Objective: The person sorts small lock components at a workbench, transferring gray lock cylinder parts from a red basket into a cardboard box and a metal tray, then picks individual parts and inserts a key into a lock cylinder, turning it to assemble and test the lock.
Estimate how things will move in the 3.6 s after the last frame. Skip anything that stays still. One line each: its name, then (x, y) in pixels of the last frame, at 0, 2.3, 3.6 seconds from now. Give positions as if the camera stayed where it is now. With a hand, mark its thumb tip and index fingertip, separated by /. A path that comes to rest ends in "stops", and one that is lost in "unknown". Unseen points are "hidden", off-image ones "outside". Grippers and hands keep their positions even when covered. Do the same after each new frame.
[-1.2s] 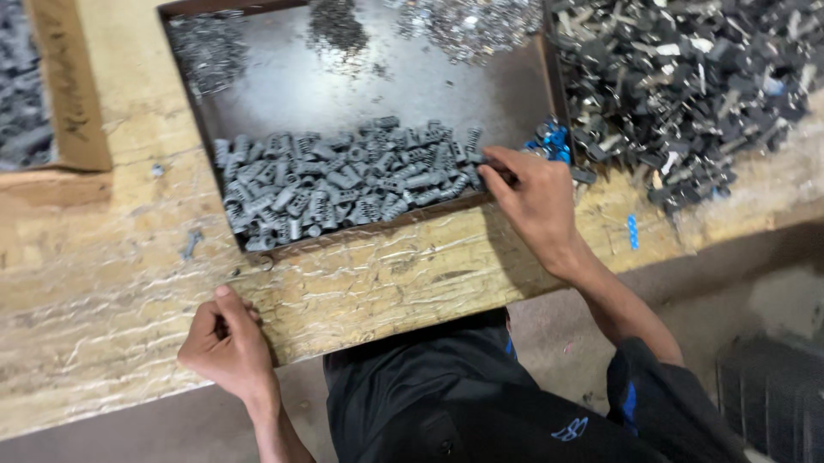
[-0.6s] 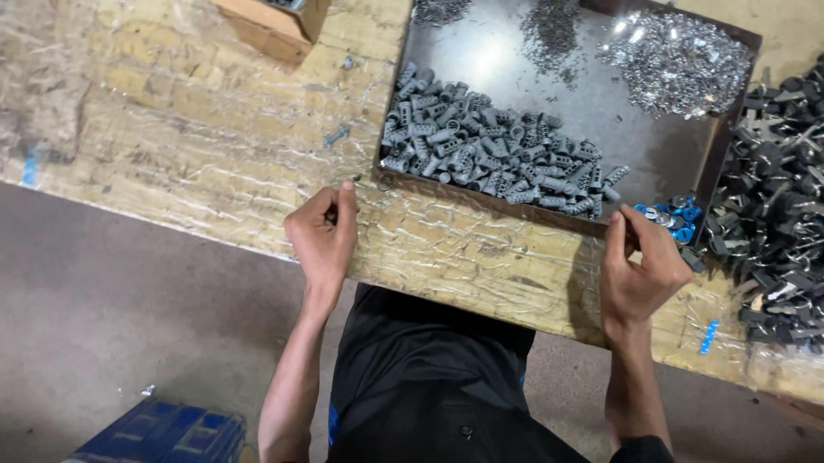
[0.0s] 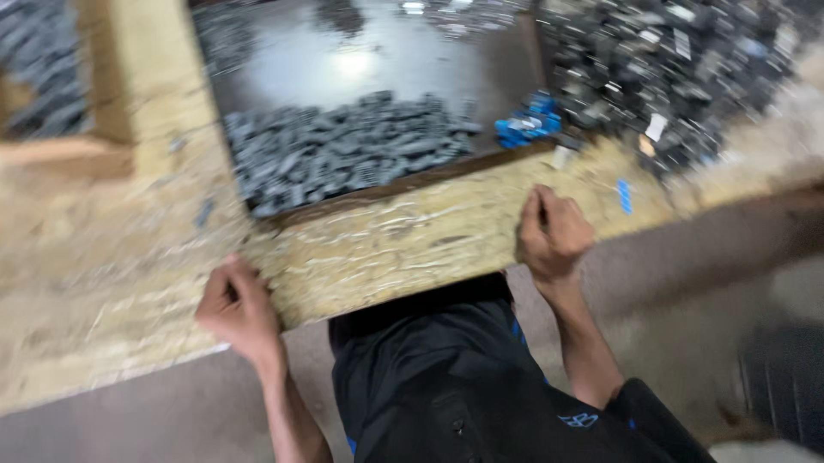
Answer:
left hand: (234, 258)/(257, 279) (364, 173)/(360, 195) (503, 86)/(497, 87)

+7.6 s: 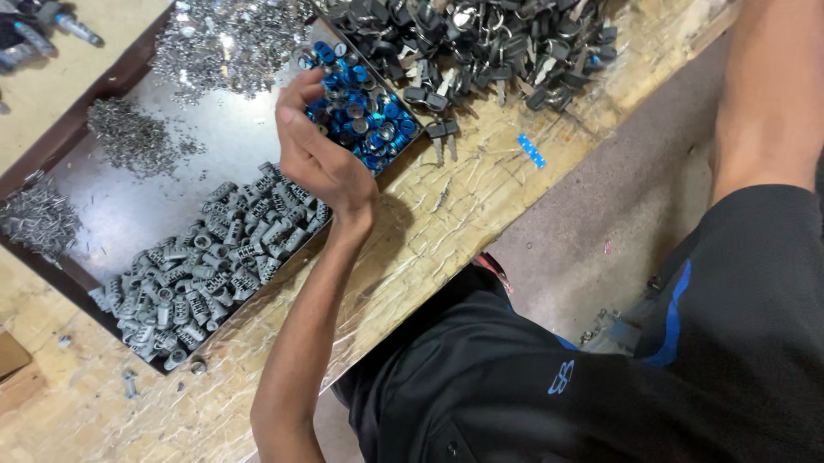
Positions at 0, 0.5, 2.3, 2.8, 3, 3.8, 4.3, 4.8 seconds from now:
small silver lock shutter plate: hidden hidden hidden hidden hidden (379, 294) (361, 296) (343, 297)
left hand: (285, 112)/(319, 79) (290, 110)/(328, 91) (264, 222)/(313, 187) (321, 321)/(356, 319) (327, 320)/(359, 319) (369, 298)/(379, 290) (368, 296)/(363, 294) (341, 300)/(349, 298)
right hand: outside (569, 4)/outside outside (346, 63)/(337, 55) (311, 96)/(313, 91) (393, 282)/(384, 275) (208, 162)/(197, 166) (314, 275)/(318, 277)

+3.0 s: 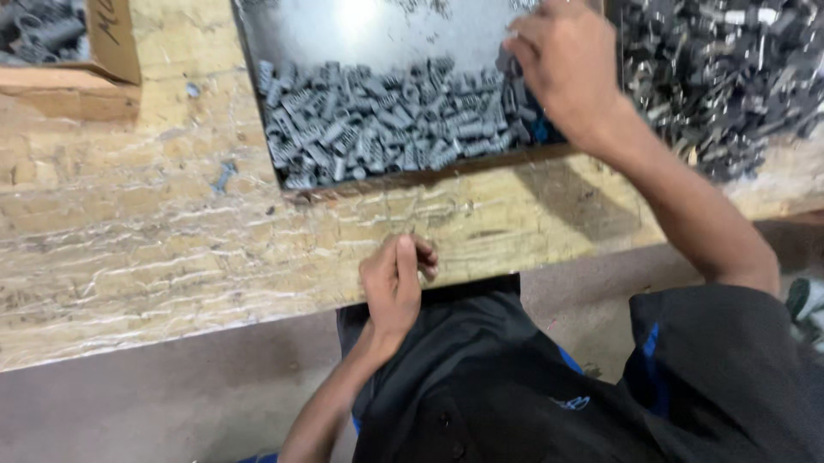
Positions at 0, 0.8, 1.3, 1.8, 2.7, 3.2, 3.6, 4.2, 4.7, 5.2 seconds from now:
small silver lock shutter plate: hidden (468, 243) (458, 234) (448, 225) (470, 218) hidden hidden hidden (471, 229) (477, 241)
left hand: (406, 237)/(427, 254) (461, 241)/(469, 239) (462, 238)/(460, 234) (447, 227)/(452, 230) (467, 228)/(463, 228) (441, 239)/(436, 239) (460, 236)/(452, 234) (446, 232)/(440, 231) (459, 233)/(469, 228) (468, 241)/(479, 237)
right hand: (519, 44)/(523, 41) (490, 240)/(481, 230) (418, 30)/(409, 26) (469, 189)/(471, 192) (478, 207)/(479, 200) (431, 55)/(421, 50) (431, 55)/(421, 47) (419, 47)/(414, 47) (472, 235)/(479, 228) (483, 240)/(493, 234)

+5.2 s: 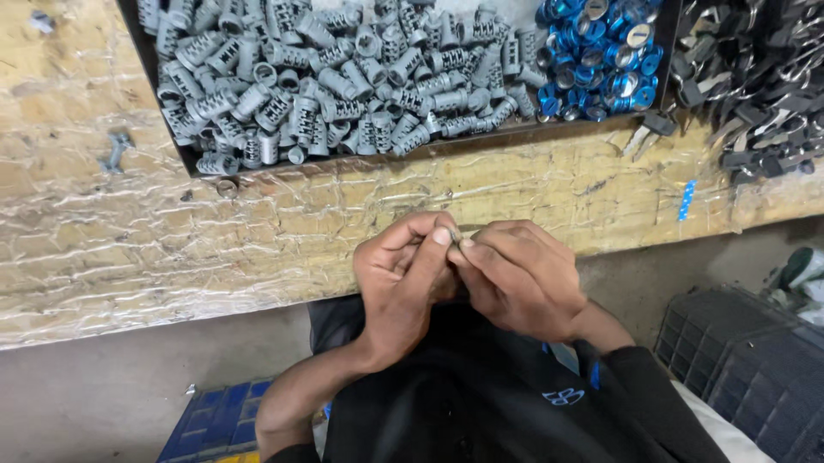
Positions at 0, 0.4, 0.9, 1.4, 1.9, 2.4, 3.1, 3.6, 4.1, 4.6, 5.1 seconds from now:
gray lock cylinder: hidden hidden hidden outside (483, 222) (473, 233) (455, 238) (434, 220) (436, 222) (416, 224) (440, 278)
blue lock cap: hidden hidden hidden hidden hidden hidden hidden hidden outside outside (451, 265)
small silver lock shutter plate: (455, 237) (449, 228) (439, 215) (451, 215) (467, 216) (469, 234) hidden hidden hidden hidden hidden
left hand: (444, 233)/(458, 229) (446, 233)/(456, 230) (432, 218)/(441, 212) (445, 221)/(447, 219) (451, 215)/(464, 226) (453, 230)/(456, 238) (459, 254)/(441, 237) (426, 221)/(424, 214) (432, 222)/(430, 217) (415, 222)/(415, 214) (445, 269)/(442, 258)
right hand: (461, 237)/(472, 235) (467, 232)/(456, 220) (456, 196)/(444, 176) outside (484, 223)/(486, 198) (478, 235)/(478, 216) (457, 246)/(464, 223) (595, 14)/(604, 34) outside (537, 29)/(525, 18) (464, 273)/(466, 252)

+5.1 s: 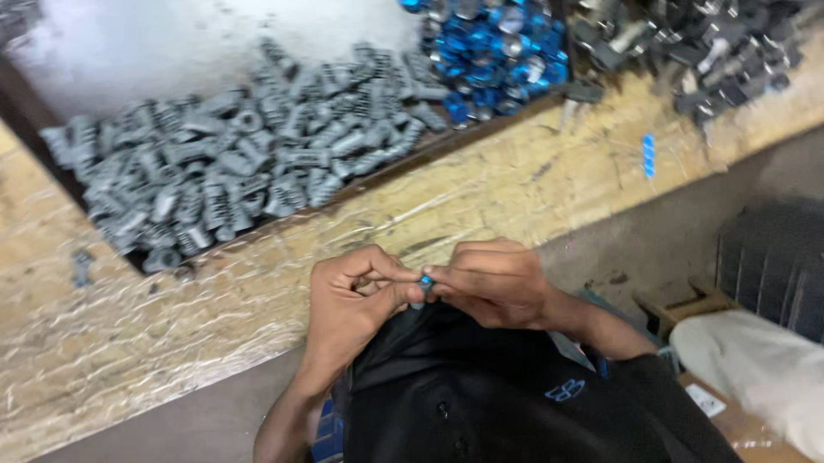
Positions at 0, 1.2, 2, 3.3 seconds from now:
gray lock cylinder: (420, 293) (380, 255) (376, 258) (396, 278)
blue lock cap: (425, 280) (382, 250) (379, 255) (398, 275)
pair of black-headed keys: hidden (586, 168) (510, 226) (410, 264)
bunch of black-headed keys: hidden (589, 112) (502, 203) (502, 203)
left hand: (423, 283)/(417, 274) (382, 250)/(381, 236) (383, 251)/(378, 240) (390, 282)/(394, 258)
right hand: (438, 286)/(430, 267) (604, 176)/(600, 146) (592, 171)/(595, 146) (414, 269)/(409, 264)

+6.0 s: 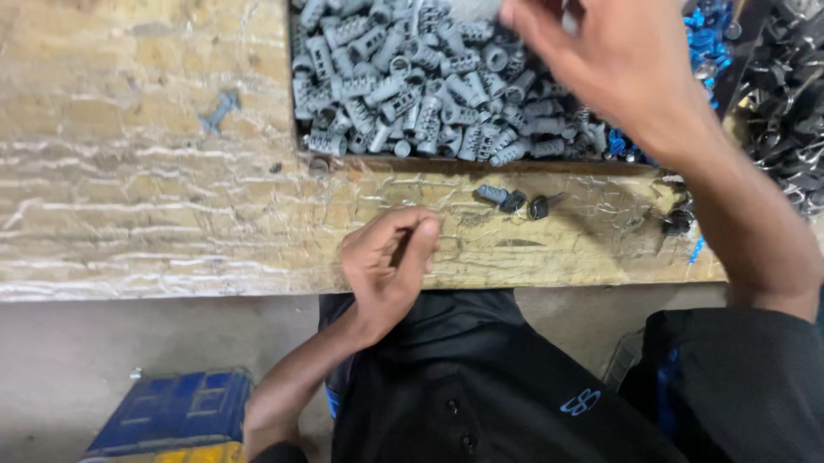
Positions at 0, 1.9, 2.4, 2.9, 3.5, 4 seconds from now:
small silver lock shutter plate: hidden hidden hidden hidden (465, 215) (511, 240)
left hand: (432, 224)/(435, 219) (469, 228)/(463, 223) (475, 228)/(470, 223) (473, 222)/(468, 217) (452, 214)/(461, 216) (497, 239)/(511, 231)

